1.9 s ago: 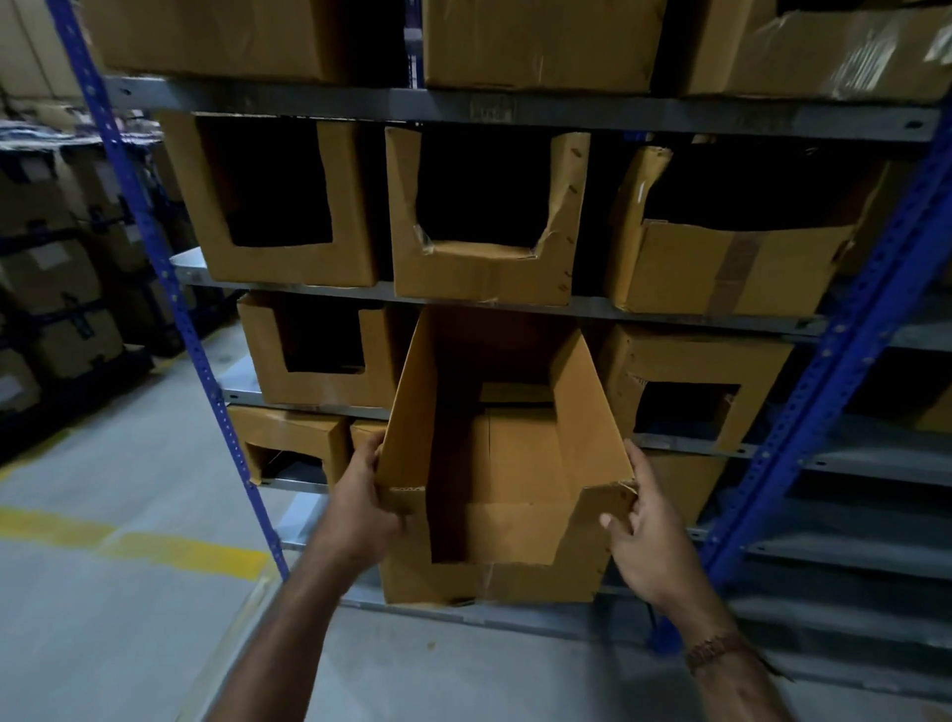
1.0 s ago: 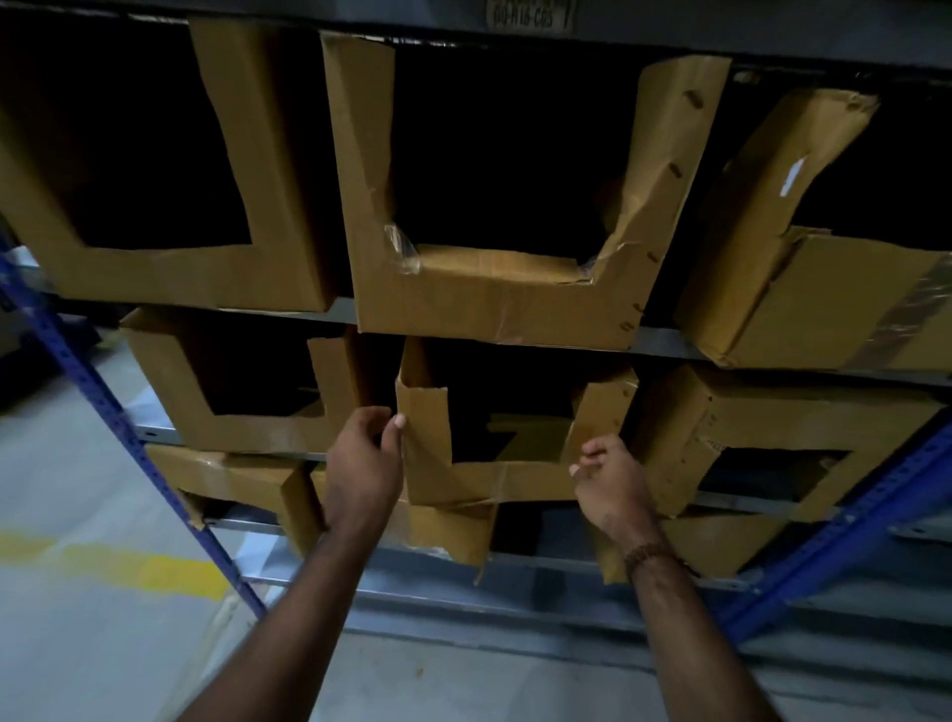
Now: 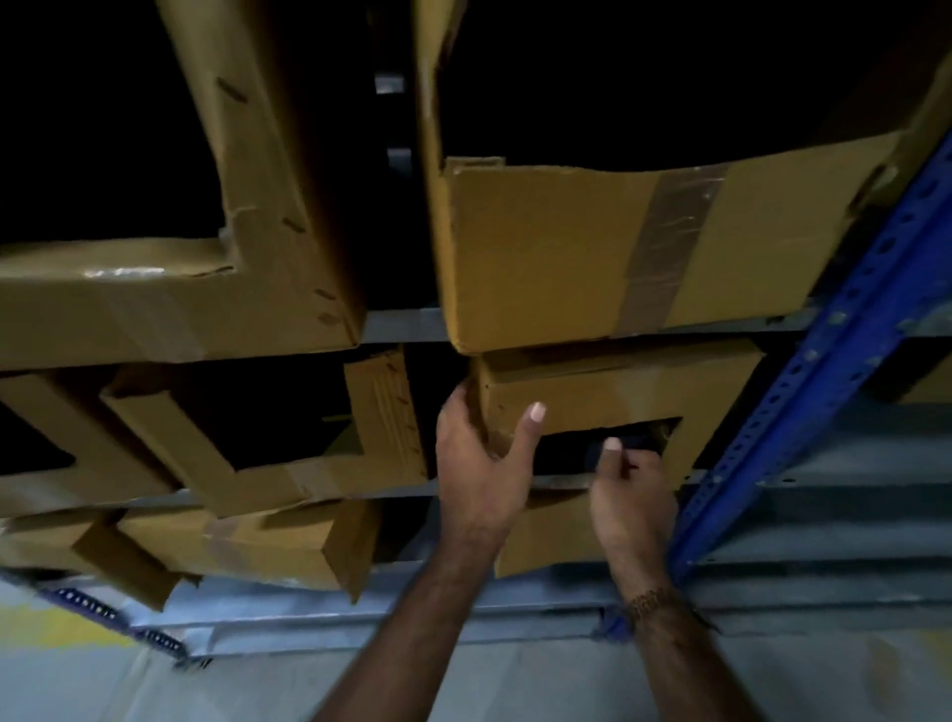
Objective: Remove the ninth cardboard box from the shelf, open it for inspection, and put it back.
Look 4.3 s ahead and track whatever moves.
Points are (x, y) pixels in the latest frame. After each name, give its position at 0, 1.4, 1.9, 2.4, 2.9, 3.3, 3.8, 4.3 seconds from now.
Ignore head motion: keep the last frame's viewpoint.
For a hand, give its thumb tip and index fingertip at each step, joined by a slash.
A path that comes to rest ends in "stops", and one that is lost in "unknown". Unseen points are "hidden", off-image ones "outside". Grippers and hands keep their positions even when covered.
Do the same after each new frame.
long cardboard box with clear tape: (610, 409) (602, 465) (618, 523) (616, 553) (619, 633) outside outside outside
left hand: (541, 404)/(491, 376) (496, 497)/(441, 441) (484, 607)/(471, 520) (526, 554)/(457, 517) (541, 623)/(444, 563) outside/(379, 698) outside unknown
right hand: (616, 438)/(613, 464) (761, 466)/(745, 416) (750, 493)/(747, 433) (736, 538)/(746, 438) (765, 579)/(764, 515) outside/(776, 686) outside unknown

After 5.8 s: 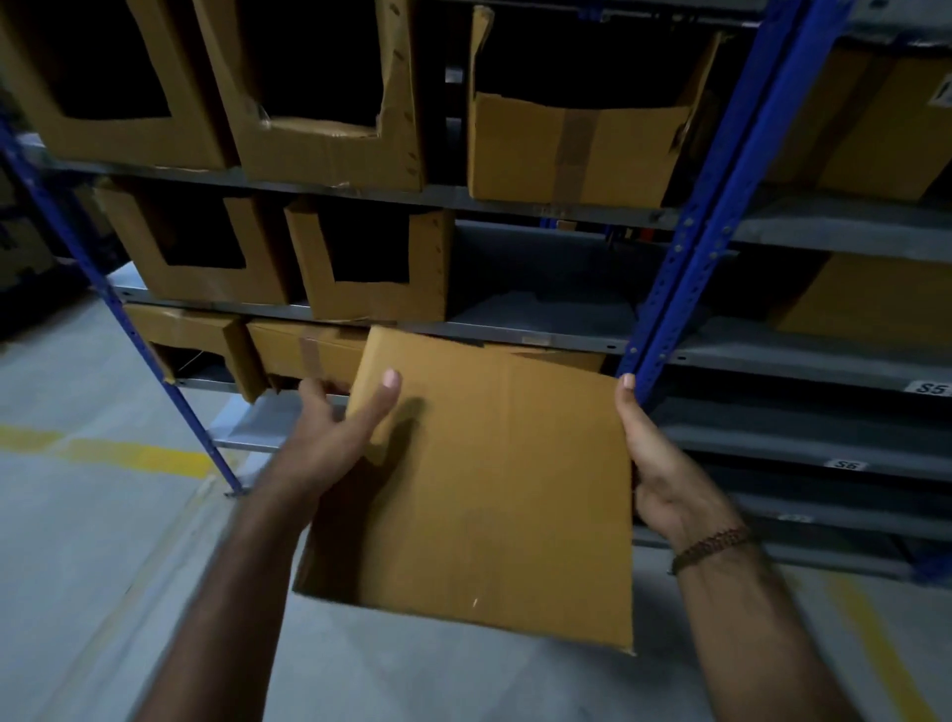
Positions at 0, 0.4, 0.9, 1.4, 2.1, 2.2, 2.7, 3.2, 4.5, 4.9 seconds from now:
long cardboard box with clear tape: (483, 491) (495, 505) (498, 523) (462, 514) (385, 471) (362, 464) (296, 425) (329, 438) (536, 389) (556, 392)
left hand: (396, 370)/(342, 367) (397, 403)/(363, 378) (411, 415)/(393, 417) (447, 554)/(432, 481) (370, 525)/(369, 473) (319, 525)/(316, 474) (295, 487)/(291, 472) (314, 433)/(273, 404) (440, 404)/(438, 400) (461, 410)/(461, 412)
right hand: (623, 366)/(590, 398) (573, 383)/(582, 407) (530, 417)/(590, 382) (578, 395)/(575, 437) (422, 522)/(430, 499) (416, 519)/(422, 492) (364, 444)/(428, 468) (399, 474)/(392, 476) (624, 366)/(619, 376) (633, 366)/(626, 371)

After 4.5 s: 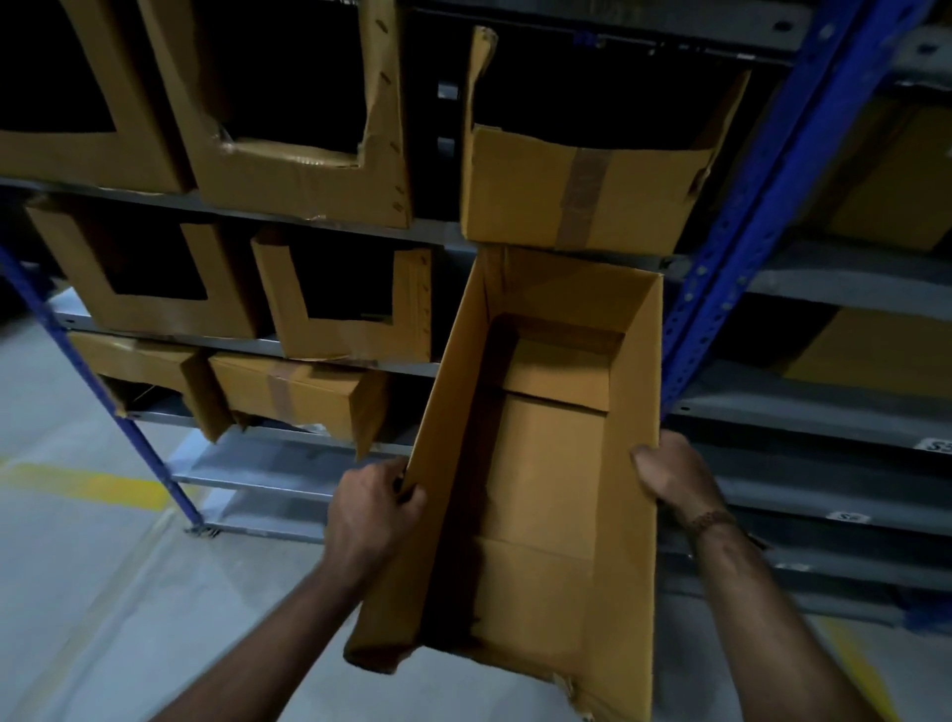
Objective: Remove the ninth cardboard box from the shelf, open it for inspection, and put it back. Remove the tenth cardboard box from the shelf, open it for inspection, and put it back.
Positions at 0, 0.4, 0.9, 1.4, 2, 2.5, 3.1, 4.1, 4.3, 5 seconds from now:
long cardboard box with clear tape: (535, 469) (544, 475) (533, 472) (532, 401) (544, 373) (542, 342) (548, 351) stops
left hand: (422, 487)/(421, 484) (447, 493)/(447, 498) (430, 446)/(429, 442) (469, 312)/(449, 318) (528, 348)/(482, 297) (508, 263)/(485, 287) (473, 281)/(460, 293) (25, 400)/(36, 407) (21, 375)/(29, 383) (79, 335)/(66, 339)
right hand: (636, 442)/(630, 454) (644, 439)/(636, 444) (644, 406)/(643, 411) (660, 375)/(641, 388) (645, 399)/(650, 393) (615, 383)/(615, 356) (535, 387)/(530, 373) (116, 429)/(103, 420) (131, 398)/(127, 386) (147, 353)/(195, 357)

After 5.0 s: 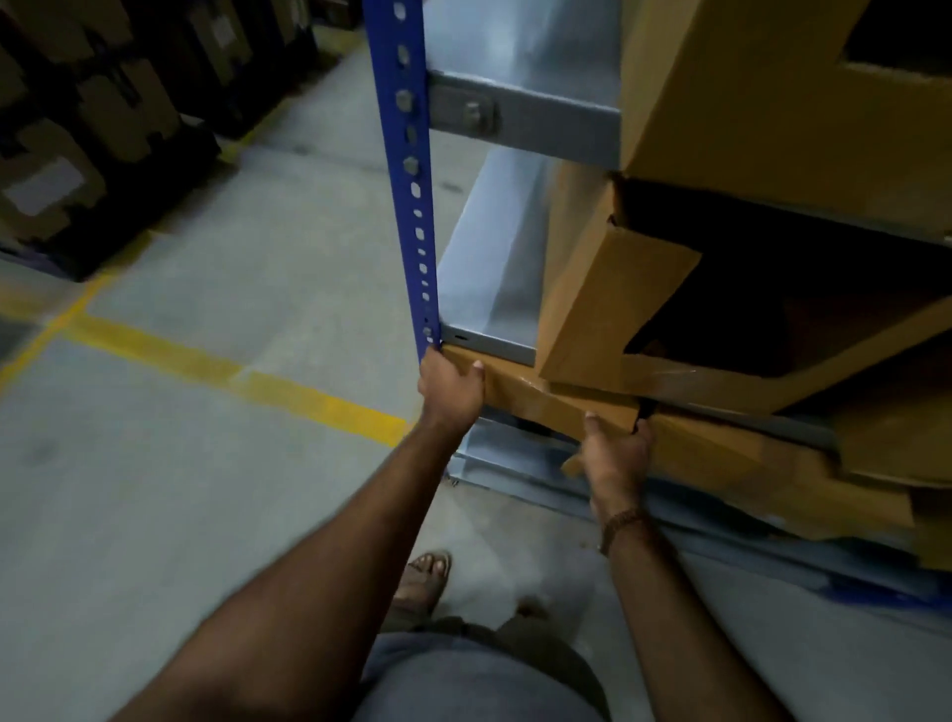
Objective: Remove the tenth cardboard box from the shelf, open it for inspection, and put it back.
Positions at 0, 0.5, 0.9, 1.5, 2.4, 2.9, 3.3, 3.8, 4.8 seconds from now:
cardboard box with shiny clear tape: (535, 405) (535, 407) (552, 413) (579, 447) (548, 589) outside outside outside outside
left hand: (479, 363)/(442, 354) (489, 390)/(454, 360) (479, 381)/(455, 375) (510, 363)/(475, 365) (502, 541)/(462, 524) outside/(379, 673) outside outside outside
right hand: (585, 408)/(634, 411) (598, 405)/(634, 416) (629, 407)/(638, 420) (679, 451)/(681, 461) (670, 590)/(645, 592) outside outside unknown

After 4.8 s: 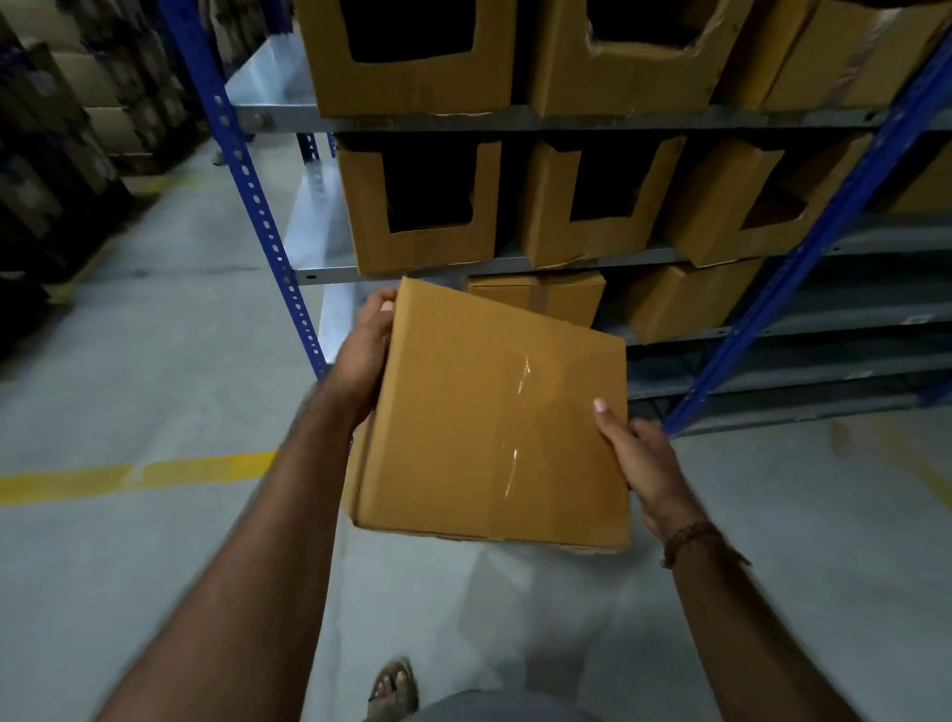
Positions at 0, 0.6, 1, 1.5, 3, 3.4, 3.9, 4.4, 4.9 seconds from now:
cardboard box with shiny clear tape: (498, 424) (470, 448) (456, 431) (383, 421) (391, 438) (404, 423) (411, 381) (395, 343) (395, 315)
left hand: (402, 310)/(419, 301) (491, 334)/(493, 339) (440, 425)/(429, 378) (475, 414)/(471, 387) (311, 414)/(304, 419) (330, 418)/(322, 423) (349, 373)/(338, 376) (332, 332)/(320, 344) (326, 307)/(329, 325)
right hand: (589, 398)/(590, 429) (523, 299)/(527, 346) (547, 266)/(530, 316) (480, 365)/(500, 393) (464, 427)/(465, 405) (467, 408)/(468, 386) (471, 350)/(466, 343) (442, 338)/(464, 374) (427, 311)/(449, 315)

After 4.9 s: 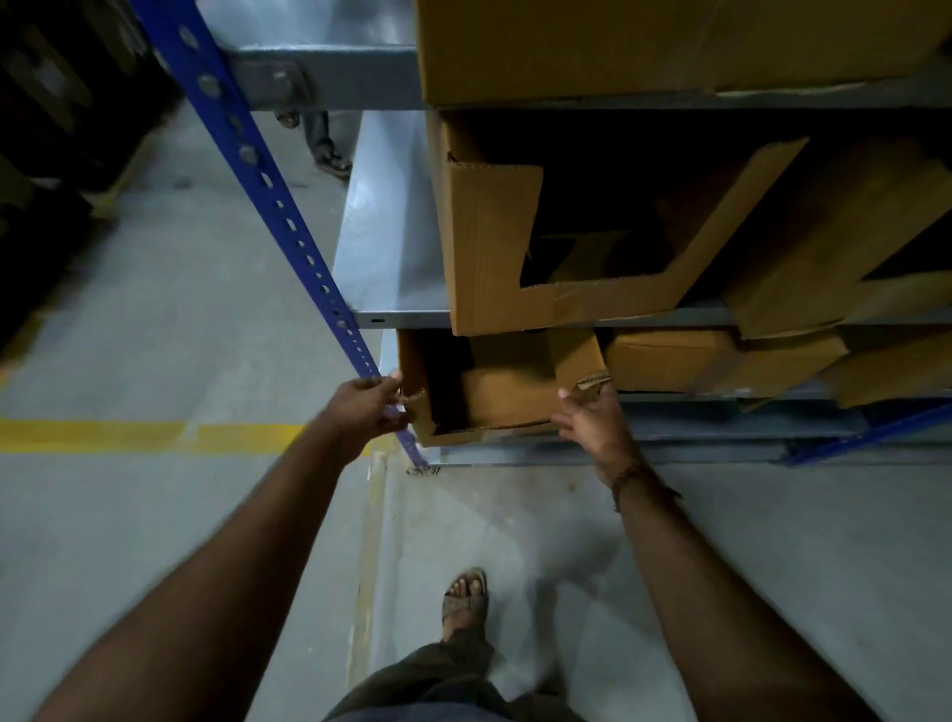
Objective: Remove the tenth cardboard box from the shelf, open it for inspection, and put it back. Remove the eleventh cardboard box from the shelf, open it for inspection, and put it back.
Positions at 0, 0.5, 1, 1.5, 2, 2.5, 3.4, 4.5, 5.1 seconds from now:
cardboard box with shiny clear tape: (498, 384) (491, 371) (471, 371) stops
cardboard box with crossed brown tape: (721, 365) (721, 365) (721, 365) (726, 362) (748, 403) (762, 444) (785, 538) outside outside
left hand: (399, 373)/(401, 389) (408, 340)/(407, 361) (594, 394)/(596, 399) (682, 369)/(632, 339) (683, 382)/(638, 409) (715, 422)/(642, 452) (762, 480)/(661, 483) outside outside
right hand: (551, 390)/(579, 384) (556, 384)/(580, 348) (677, 392)/(678, 399) (799, 360)/(857, 335) (846, 380)/(868, 394) (888, 411)/(862, 430) (867, 481)/(879, 472) outside outside

